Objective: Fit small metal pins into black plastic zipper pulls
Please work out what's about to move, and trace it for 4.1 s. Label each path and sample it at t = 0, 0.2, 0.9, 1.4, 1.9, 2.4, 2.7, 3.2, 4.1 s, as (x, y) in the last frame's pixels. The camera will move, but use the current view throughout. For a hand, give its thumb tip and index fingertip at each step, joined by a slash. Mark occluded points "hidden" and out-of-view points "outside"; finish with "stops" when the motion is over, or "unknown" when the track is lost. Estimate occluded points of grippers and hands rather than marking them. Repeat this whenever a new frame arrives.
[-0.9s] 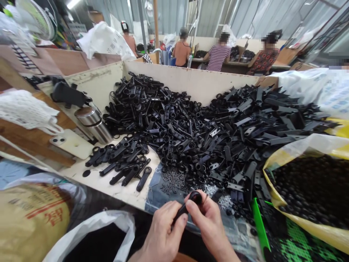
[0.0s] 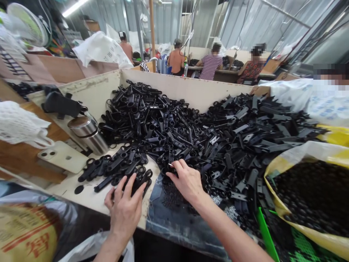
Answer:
black plastic zipper pull: hidden hidden (173, 225) (182, 226) (184, 236) (185, 247) (187, 249) (181, 236) (173, 244)
thin metal pin tool: (171, 165) (176, 162) (192, 188) (195, 206) (199, 232) outside hidden hidden hidden
left hand: (140, 191)/(146, 183) (144, 187)/(147, 180) (182, 212)/(182, 210) (191, 223)/(192, 216) (192, 238)/(195, 230) (193, 251)/(197, 248) (193, 244)/(198, 248) (181, 239)/(183, 219) (182, 243)/(180, 237)
right hand: (170, 172)/(170, 169) (175, 164)/(175, 167) (192, 192)/(190, 194) (192, 221)/(187, 215) (196, 233)/(186, 225) (197, 247)/(185, 238) outside/(187, 233) (183, 224)/(177, 213) (182, 236)/(175, 224)

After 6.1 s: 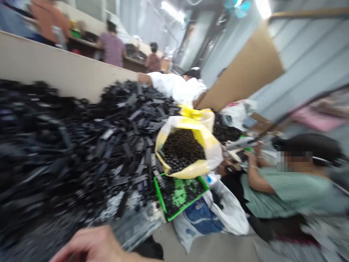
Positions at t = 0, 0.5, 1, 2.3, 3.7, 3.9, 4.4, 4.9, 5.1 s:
thin metal pin tool: hidden hidden hidden (69, 260) outside outside outside outside outside

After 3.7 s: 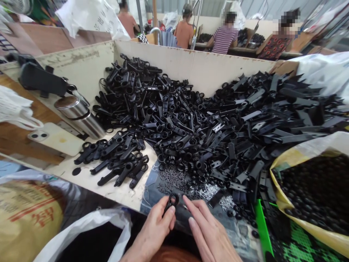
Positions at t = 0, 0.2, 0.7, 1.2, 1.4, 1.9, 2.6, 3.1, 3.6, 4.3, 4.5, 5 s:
black plastic zipper pull: (170, 205) (170, 205) (171, 205) (170, 207) (168, 205) (169, 202) (173, 203) (172, 199) (171, 196) (175, 206) (159, 212) (103, 165)
thin metal pin tool: (186, 209) (181, 211) (178, 209) (174, 208) (178, 208) (186, 208) (200, 208) (198, 208) (197, 202) (166, 171) (159, 164) (143, 148)
left hand: (175, 204)/(177, 203) (175, 203)/(175, 201) (179, 204)/(178, 209) (178, 204)/(176, 208) (178, 207)/(175, 203) (179, 197)/(176, 192) (168, 196)/(175, 185) (173, 196)/(177, 189) (175, 197)/(175, 190) (172, 210)/(166, 182) (162, 220)/(161, 190) (114, 161)/(118, 148)
right hand: (193, 220)/(181, 198) (191, 220)/(180, 208) (184, 213)/(176, 215) (189, 220)/(177, 211) (181, 220)/(174, 214) (226, 201)/(215, 196) (183, 212)/(176, 203) (177, 205)/(175, 202) (176, 199)/(175, 207) (168, 206)/(172, 209) (158, 207)/(160, 208) (148, 155)/(146, 148)

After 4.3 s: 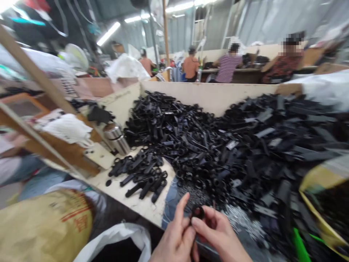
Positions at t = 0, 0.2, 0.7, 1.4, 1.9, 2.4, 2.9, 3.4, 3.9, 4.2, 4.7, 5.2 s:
black plastic zipper pull: (196, 219) (181, 224) (133, 177) hidden hidden hidden hidden hidden hidden hidden hidden hidden
black plastic zipper pull: hidden hidden hidden (201, 167) (192, 208) (192, 228) (195, 248) (202, 255) (201, 251) (198, 248) (177, 234) (157, 223)
thin metal pin tool: (185, 185) (178, 178) (164, 163) (236, 171) (229, 228) (221, 238) hidden hidden hidden hidden hidden hidden
left hand: (194, 222)/(186, 196) (185, 232)/(181, 203) (141, 173)/(144, 163) (179, 196)/(186, 198) (193, 208)/(196, 206) (190, 225)/(193, 218) (196, 239)/(204, 248) (202, 247)/(214, 256) (207, 259)/(206, 254) (203, 260)/(203, 255) (185, 234)/(187, 232) (164, 220)/(165, 220)
right hand: (190, 217)/(193, 224) (181, 217)/(182, 221) (169, 169)/(166, 163) (211, 167)/(209, 165) (206, 223)/(200, 225) (205, 232)/(196, 231) (206, 227)/(197, 222) (210, 229)/(202, 228) (206, 231)/(197, 225) (199, 226)/(191, 223) (181, 187)/(172, 181) (157, 166)/(161, 163)

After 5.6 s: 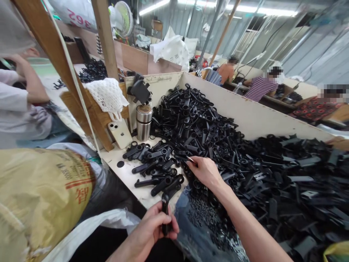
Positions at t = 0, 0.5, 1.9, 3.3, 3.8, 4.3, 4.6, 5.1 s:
black plastic zipper pull: (165, 214) (171, 202) (177, 221) hidden hidden (180, 231) (183, 240) (203, 244)
flat black plastic pull piece: (184, 160) (186, 206) (190, 225) hidden hidden hidden hidden hidden
thin metal pin tool: (190, 159) (208, 209) (210, 225) (226, 212) (215, 216) (206, 220) (201, 222) (264, 230)
left hand: (174, 217)/(169, 213) (191, 194)/(186, 203) (197, 217)/(190, 221) unknown
right hand: (189, 162)/(188, 165) (190, 216)/(187, 202) (199, 231)/(191, 234) (212, 209)/(202, 210) (245, 247)/(231, 244) (216, 234)/(211, 231) (204, 224)/(201, 224) (254, 223)/(247, 220)

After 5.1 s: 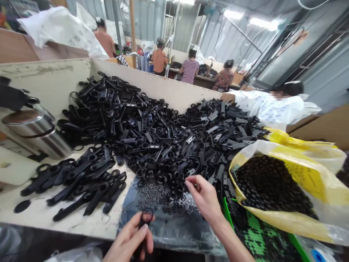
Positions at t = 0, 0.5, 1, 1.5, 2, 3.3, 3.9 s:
black plastic zipper pull: (143, 231) (150, 221) (155, 230) (154, 236) (156, 244) (145, 247) (137, 234)
thin metal pin tool: (192, 183) (189, 180) (185, 199) (179, 225) outside (169, 222) hidden
left hand: (148, 219)/(152, 217) (160, 217)/(155, 205) (155, 222)/(161, 217) (163, 238)/(166, 220) (164, 244)/(167, 237) (153, 255)/(152, 249) (143, 230)/(141, 240)
right hand: (185, 182)/(182, 182) (178, 184)/(175, 184) (167, 217)/(161, 218) (169, 224)/(159, 225) (171, 237)/(158, 237) (152, 230)/(148, 228) (173, 223)/(169, 227)

